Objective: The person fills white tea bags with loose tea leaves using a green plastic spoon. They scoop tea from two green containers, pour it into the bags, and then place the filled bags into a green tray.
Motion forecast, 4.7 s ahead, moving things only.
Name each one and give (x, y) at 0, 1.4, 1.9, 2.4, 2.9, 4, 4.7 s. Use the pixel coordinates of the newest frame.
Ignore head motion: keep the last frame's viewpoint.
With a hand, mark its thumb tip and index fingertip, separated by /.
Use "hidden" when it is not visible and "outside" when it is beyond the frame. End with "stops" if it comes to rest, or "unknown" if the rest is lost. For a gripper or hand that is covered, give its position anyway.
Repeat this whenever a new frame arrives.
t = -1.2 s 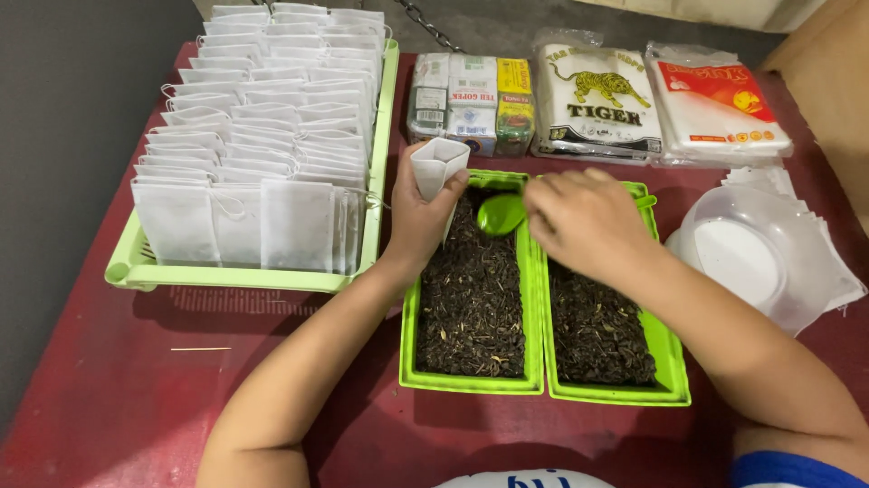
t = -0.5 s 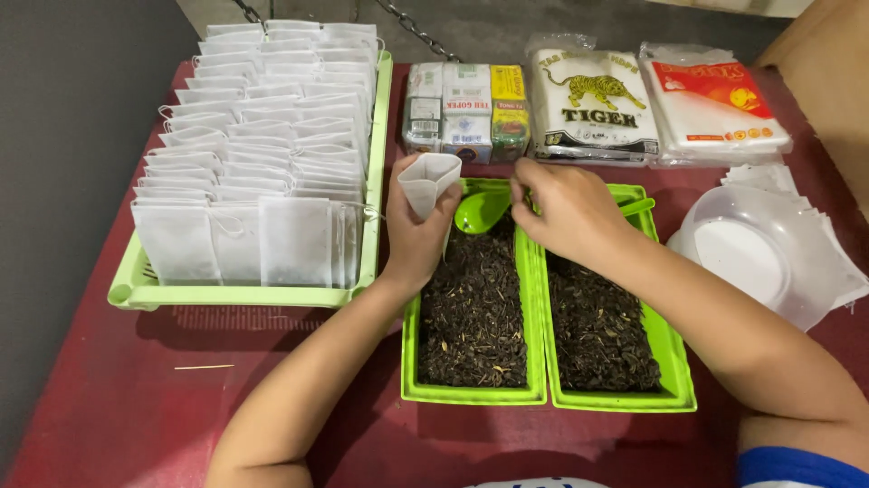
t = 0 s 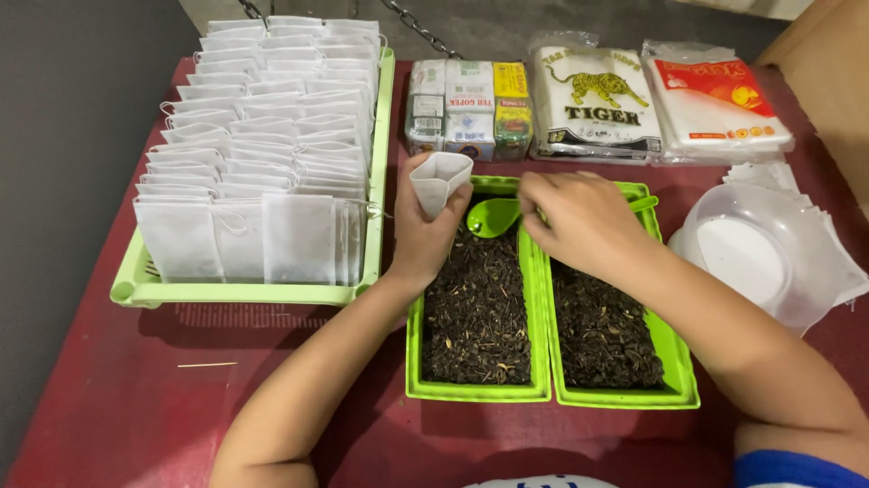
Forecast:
white tea bag: (440, 184) (462, 195) (457, 193) (483, 206) (486, 222) (469, 196) (471, 199)
green plastic spoon: (508, 213) (524, 275) (556, 229) (592, 187) (572, 197) (539, 274) (524, 274)
left hand: (470, 189)/(445, 163) (490, 199)/(479, 176) (482, 196)/(466, 173) (511, 224)/(494, 181) (519, 235)/(505, 184) (497, 202)/(481, 178) (499, 212)/(486, 180)
right hand: (532, 217)/(529, 204) (558, 264)/(538, 267) (601, 211)/(591, 213) (668, 175)/(656, 176) (627, 214)/(615, 212) (579, 282)/(560, 280) (556, 265)/(538, 269)

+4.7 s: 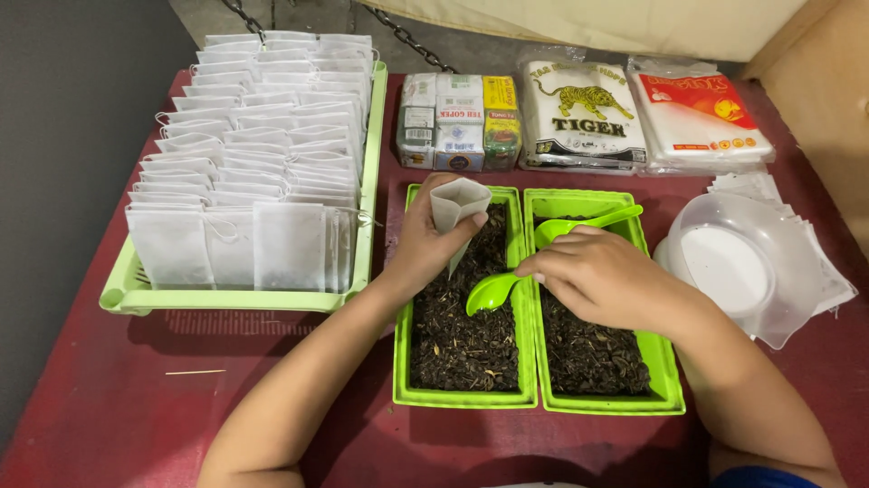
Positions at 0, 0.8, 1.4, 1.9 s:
green plastic spoon: (511, 282) (526, 254) (548, 224) (546, 217)
right hand: (541, 273)/(524, 277) (564, 238)/(539, 237) (597, 224)/(579, 217) (583, 232)/(570, 222)

